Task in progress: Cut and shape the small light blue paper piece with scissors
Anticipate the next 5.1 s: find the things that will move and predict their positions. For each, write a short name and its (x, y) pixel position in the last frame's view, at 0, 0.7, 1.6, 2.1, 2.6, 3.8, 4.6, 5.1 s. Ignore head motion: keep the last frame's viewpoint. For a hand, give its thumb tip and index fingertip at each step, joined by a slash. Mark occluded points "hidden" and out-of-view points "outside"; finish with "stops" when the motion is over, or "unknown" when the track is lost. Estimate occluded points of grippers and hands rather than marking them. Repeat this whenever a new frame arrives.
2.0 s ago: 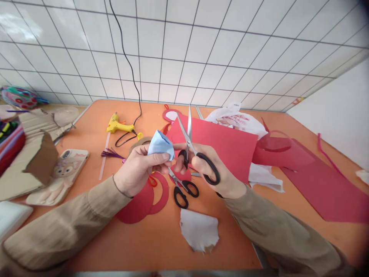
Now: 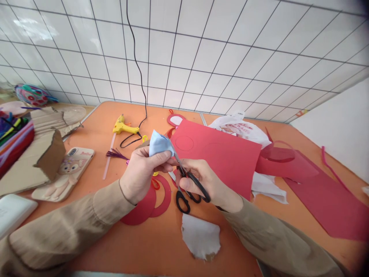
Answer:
light blue folded paper: (160, 144) (160, 144) (161, 144) (161, 144) (162, 146) (174, 162) (179, 162) (182, 159)
large black-handled scissors: (183, 170) (184, 169) (187, 168) (188, 168) (189, 169) (193, 158) (192, 153) (195, 151)
left hand: (174, 152)/(171, 156) (175, 153)/(170, 157) (174, 154)/(171, 160) (174, 155)/(171, 161) (177, 155)/(171, 160) (191, 176)/(181, 180) (185, 167)/(177, 174) (184, 162)/(180, 172)
right hand: (175, 183)/(169, 173) (176, 180)/(177, 180) (180, 188)/(193, 186) (183, 184)/(185, 182) (182, 186)/(175, 175) (180, 170)/(176, 148) (184, 166)/(178, 153) (185, 163)/(182, 148)

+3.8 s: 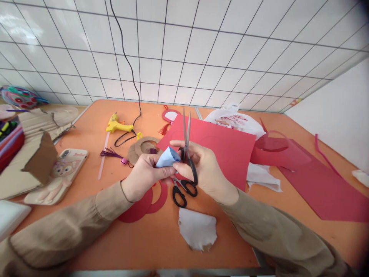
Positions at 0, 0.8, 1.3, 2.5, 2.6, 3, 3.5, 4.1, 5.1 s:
light blue folded paper: (168, 158) (173, 157) (175, 155) (150, 130) (149, 130) (155, 135) (156, 136) (157, 135) (166, 148)
large black-handled scissors: (187, 152) (185, 148) (189, 146) (181, 153) (178, 157) (176, 157) (177, 159) (179, 160) (191, 148)
left hand: (184, 170)/(175, 175) (179, 162)/(171, 169) (177, 157)/(174, 167) (165, 136)/(159, 143) (164, 137)/(159, 142) (168, 142)/(164, 147) (170, 145)/(167, 148) (169, 145)/(164, 149) (180, 157)/(175, 159)
right hand: (174, 165)/(169, 144) (178, 161)/(172, 149) (179, 158)/(175, 144) (185, 171)/(160, 161) (180, 172)/(159, 165) (176, 168)/(156, 164) (178, 169)/(161, 168) (179, 170)/(163, 171) (174, 159)/(173, 141)

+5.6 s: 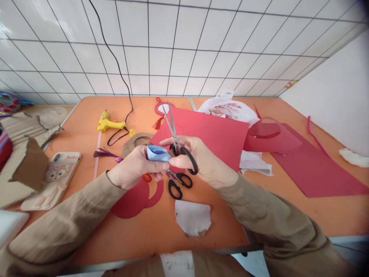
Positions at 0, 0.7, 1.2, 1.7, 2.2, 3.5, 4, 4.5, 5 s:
light blue folded paper: (158, 154) (151, 147) (141, 142) stops
large black-handled scissors: (177, 144) (184, 136) (178, 145) (165, 161) (164, 160) stops
left hand: (174, 166)/(168, 165) (168, 152)/(164, 156) (158, 143)/(157, 146) (156, 142)/(151, 144) (159, 143)/(155, 148) (156, 144)/(154, 148) (156, 144)/(154, 146) stops
right hand: (171, 162)/(162, 146) (169, 155)/(165, 135) (159, 158)/(161, 145) (160, 172)/(158, 170) (156, 168)/(158, 168) (152, 166)/(157, 168) (151, 167)/(159, 170) (151, 168)/(161, 171) (154, 165)/(161, 171)

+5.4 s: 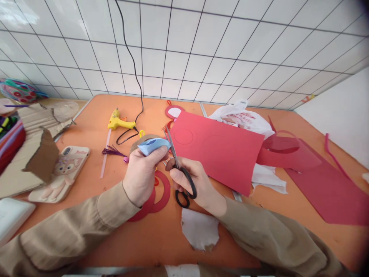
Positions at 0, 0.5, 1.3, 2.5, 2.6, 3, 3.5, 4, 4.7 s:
left hand: (170, 147)/(166, 146) (170, 146)/(166, 146) (168, 146)/(164, 146) (169, 147)/(163, 149) (170, 148)/(162, 152) (170, 148)/(161, 155) unknown
right hand: (169, 170)/(173, 176) (169, 170)/(172, 176) (168, 170)/(173, 177) (172, 170)/(174, 176) (173, 170)/(173, 176) (170, 174)/(175, 176) (166, 175)/(174, 176) (175, 178)/(176, 178) (169, 182)/(176, 178)

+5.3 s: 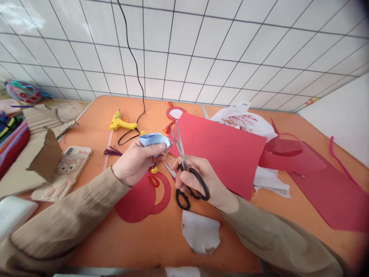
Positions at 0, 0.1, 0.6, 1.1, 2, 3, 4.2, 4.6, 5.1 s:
light blue folded paper: (154, 140) (154, 140) (155, 142) (155, 142) (153, 142) (154, 142) (159, 146) (166, 153) (167, 154)
large black-handled scissors: (184, 160) (182, 162) (179, 163) (179, 163) (177, 165) (177, 163) (199, 150) stops
left hand: (170, 145)/(167, 148) (170, 145)/(168, 146) (170, 147)/(167, 148) (171, 147)/(167, 147) (169, 147)/(166, 151) (167, 147)/(166, 150) (176, 152)/(173, 149) (182, 162)/(181, 157) (185, 162)/(180, 165)
right hand: (178, 173)/(176, 172) (175, 175)/(175, 172) (172, 174)/(172, 173) (170, 174)/(173, 175) (163, 175)/(172, 177) (164, 176)/(173, 176) (175, 163)/(180, 152) (180, 160)/(183, 147) (183, 161)/(184, 150)

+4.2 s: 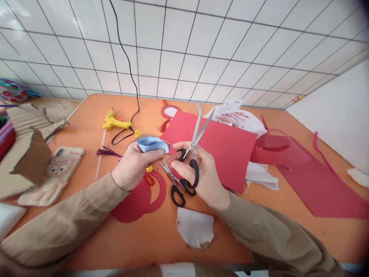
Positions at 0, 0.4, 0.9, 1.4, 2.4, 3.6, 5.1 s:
light blue folded paper: (153, 145) (160, 151) (161, 152) (161, 153) (148, 139) (150, 142) (152, 143)
large black-handled scissors: (192, 148) (193, 147) (192, 146) (191, 147) (174, 164) stops
left hand: (169, 151)/(167, 147) (176, 160)/(175, 155) (178, 160)/(173, 163) (174, 164)/(170, 167) (158, 150)/(155, 156) (160, 155)/(156, 160) (163, 153)/(161, 157)
right hand: (169, 161)/(174, 150) (174, 159)/(177, 145) (176, 159)/(178, 148) (174, 161)/(176, 152) (163, 178)/(158, 164) (165, 182)/(160, 172) (164, 177)/(161, 168)

